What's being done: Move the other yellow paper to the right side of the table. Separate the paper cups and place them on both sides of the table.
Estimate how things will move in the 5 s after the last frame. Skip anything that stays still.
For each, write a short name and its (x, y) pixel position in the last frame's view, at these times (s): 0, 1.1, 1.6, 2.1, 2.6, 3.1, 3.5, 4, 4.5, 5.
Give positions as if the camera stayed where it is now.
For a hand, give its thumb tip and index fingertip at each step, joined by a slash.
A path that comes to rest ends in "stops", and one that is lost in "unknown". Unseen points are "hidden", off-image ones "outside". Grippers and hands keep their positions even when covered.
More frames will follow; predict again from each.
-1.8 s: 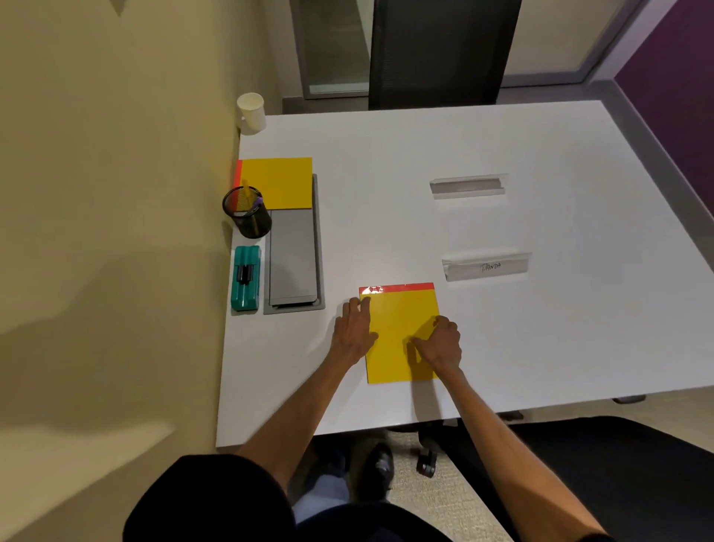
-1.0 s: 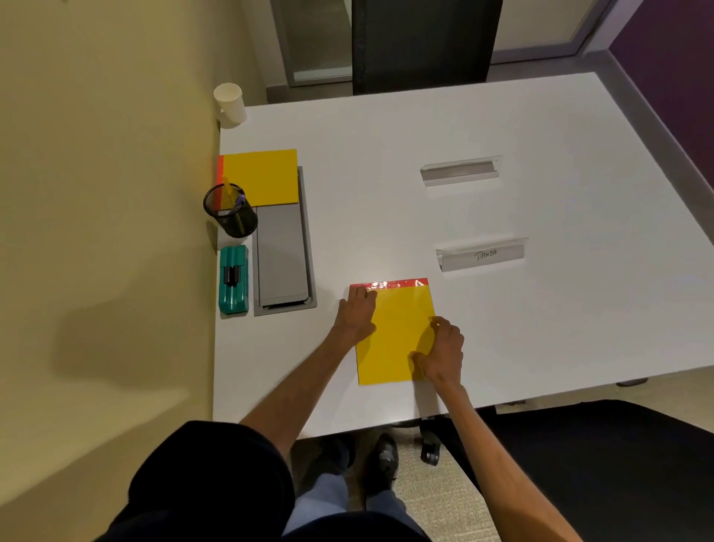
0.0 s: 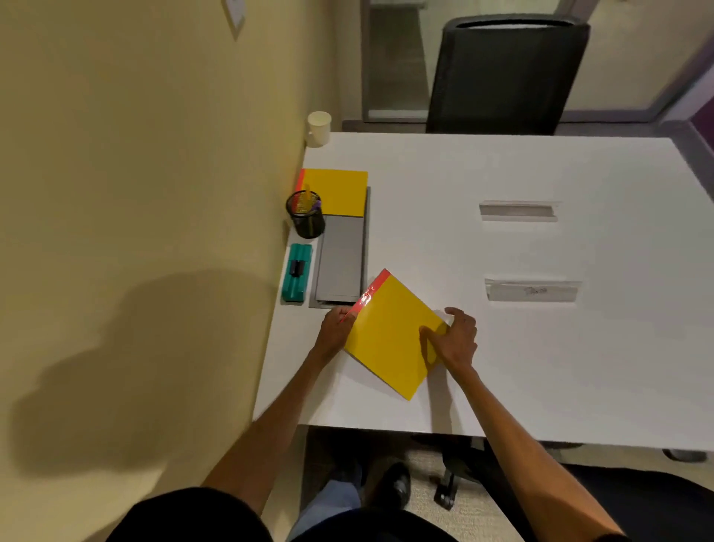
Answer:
yellow paper pad with red strip: (394, 333) (317, 349) (317, 347) (316, 347) (313, 352) (313, 352) (313, 352) (313, 352) (313, 352) hidden
left hand: (354, 313)/(357, 320) (281, 374)/(268, 358) (297, 359)/(279, 339) (305, 362)/(289, 336) (320, 357)/(308, 333) (355, 352)/(342, 329) (407, 342)/(395, 319) (484, 354)/(477, 328) (688, 433)/(669, 388) outside
right hand: (422, 329)/(446, 313) (346, 353)/(362, 339) (346, 360)/(357, 326) (344, 361)/(349, 329) (356, 355)/(366, 328) (395, 346)/(408, 325) (447, 344)/(464, 328) (552, 365)/(580, 358) outside outside

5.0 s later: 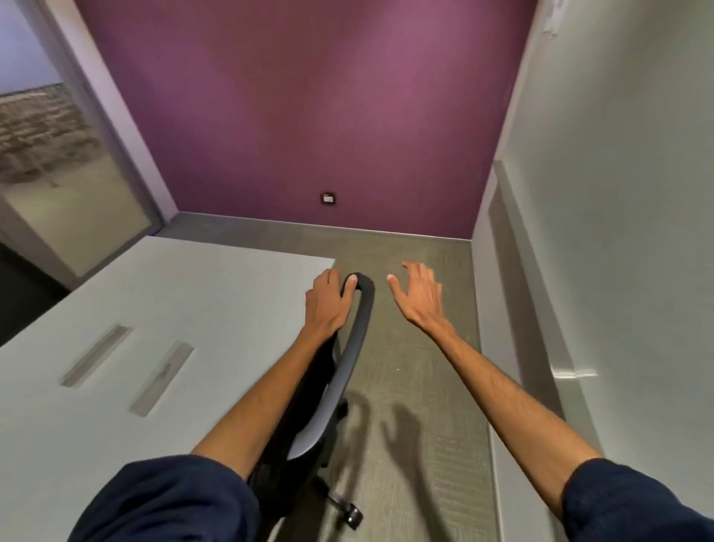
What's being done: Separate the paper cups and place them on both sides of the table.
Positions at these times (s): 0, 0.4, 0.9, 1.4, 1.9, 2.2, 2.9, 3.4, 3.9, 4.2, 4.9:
left hand: (351, 278)/(340, 272) (432, 266)/(417, 258) (461, 249)/(448, 244) (425, 204)/(414, 200) (389, 184)/(376, 182) (371, 168)/(360, 166) (304, 161)/(290, 163) (261, 162)/(246, 166) (213, 149)/(198, 154) (193, 154)/(178, 159) (101, 166)/(86, 176)
right hand: (393, 276)/(405, 266) (471, 274)/(484, 268) (498, 248)/(509, 245) (450, 203)/(459, 199) (405, 182)/(410, 181) (385, 162)/(387, 162) (315, 153)/(315, 151) (270, 158)/(269, 157) (216, 147)/(213, 147) (195, 149)/(191, 151) (104, 159)/(97, 160)

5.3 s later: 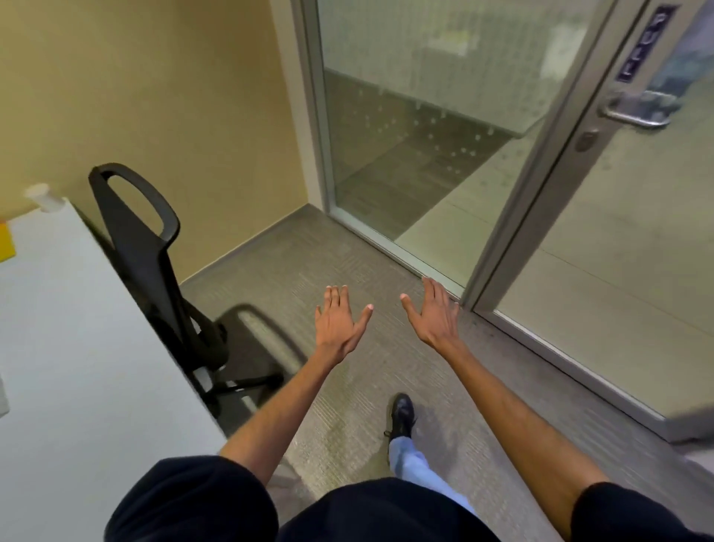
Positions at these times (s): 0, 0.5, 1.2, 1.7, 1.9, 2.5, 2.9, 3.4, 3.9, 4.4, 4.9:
white paper cup: (41, 194) (41, 194) (41, 194) (41, 194) (41, 194) (41, 194) (41, 194) (41, 194) (38, 196) (5, 201) outside
white paper cup: (48, 201) (48, 201) (48, 201) (48, 201) (48, 201) (48, 201) (48, 201) (48, 201) (48, 204) (21, 212) (5, 230)
left hand: (369, 305)/(341, 286) (340, 202)/(317, 198) (260, 142)/(241, 146) (209, 135)/(191, 144) (191, 127)/(174, 137) (125, 145)/(108, 162) (66, 167)/(48, 180) (49, 188)/(26, 197) (47, 184)/(27, 197) (21, 186)/outside (1, 199)/outside
right hand: (405, 296)/(426, 278) (371, 196)/(383, 186) (283, 131)/(289, 123) (223, 122)/(224, 116) (205, 117)/(204, 112) (135, 136)/(131, 135) (74, 153)/(65, 150) (53, 178)/(22, 171) (50, 189)/(18, 189) (13, 193)/outside (1, 206)/outside

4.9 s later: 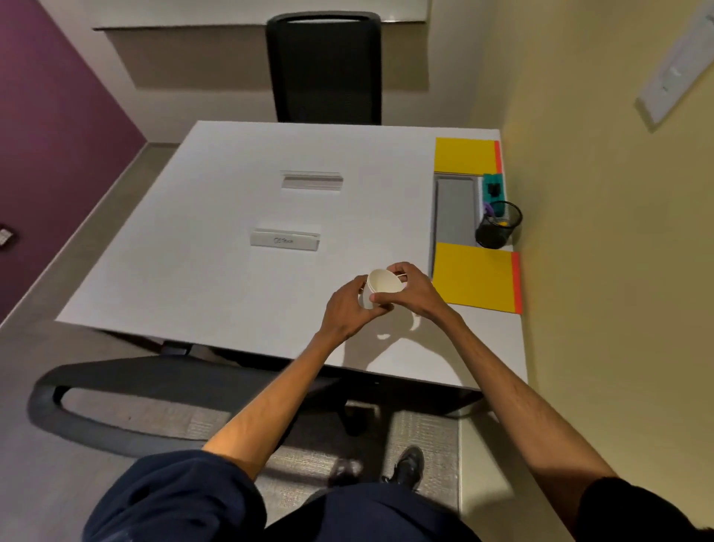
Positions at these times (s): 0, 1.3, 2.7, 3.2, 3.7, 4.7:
white paper cup: (384, 285) (94, 263) (200, 223) (214, 227) stops
white paper cup: (376, 294) (78, 298) (129, 234) (132, 235) (132, 231) (44, 228)
left hand: (392, 304)/(374, 279) (77, 308)/(64, 293) (118, 240)/(115, 224) (121, 240)/(118, 222) (121, 238)/(117, 218) (31, 247)/(18, 226)
right hand: (372, 298)/(388, 272) (65, 269)/(97, 244) (173, 223)/(203, 211) (187, 226)/(217, 216) (157, 212)/(186, 202) (6, 232)/(33, 209)

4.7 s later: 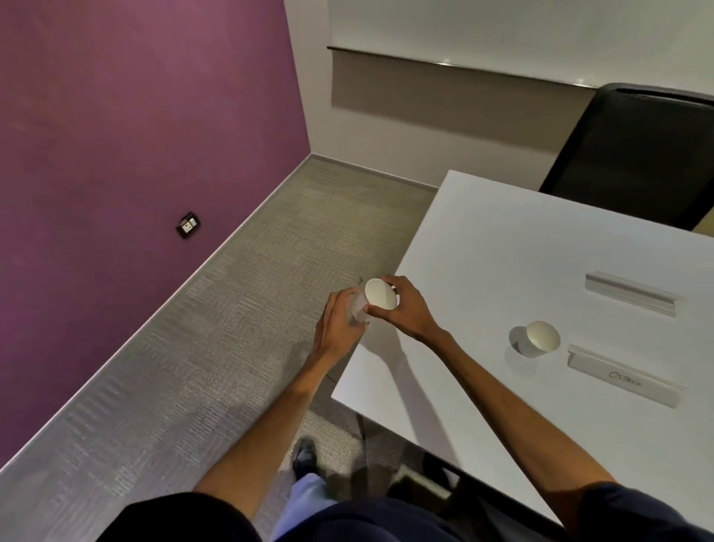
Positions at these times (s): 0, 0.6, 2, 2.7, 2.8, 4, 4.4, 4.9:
white paper cup: (375, 300) (305, 258) (366, 145) (449, 139) (461, 145) (557, 202) (556, 205) (573, 229)
left hand: (366, 325)/(355, 293) (273, 278)/(269, 261) (358, 156)/(360, 143) (437, 146)/(449, 138) (448, 151)/(462, 143) (541, 203)/(558, 208) (544, 206)/(562, 219) (563, 222)/(577, 236)
right hand: (365, 308)/(380, 280) (286, 268)/(312, 243) (357, 143)/(375, 137) (439, 136)/(466, 138) (451, 141)/(478, 145) (550, 197)/(573, 215) (553, 202)/(571, 223) (566, 228)/(582, 249)

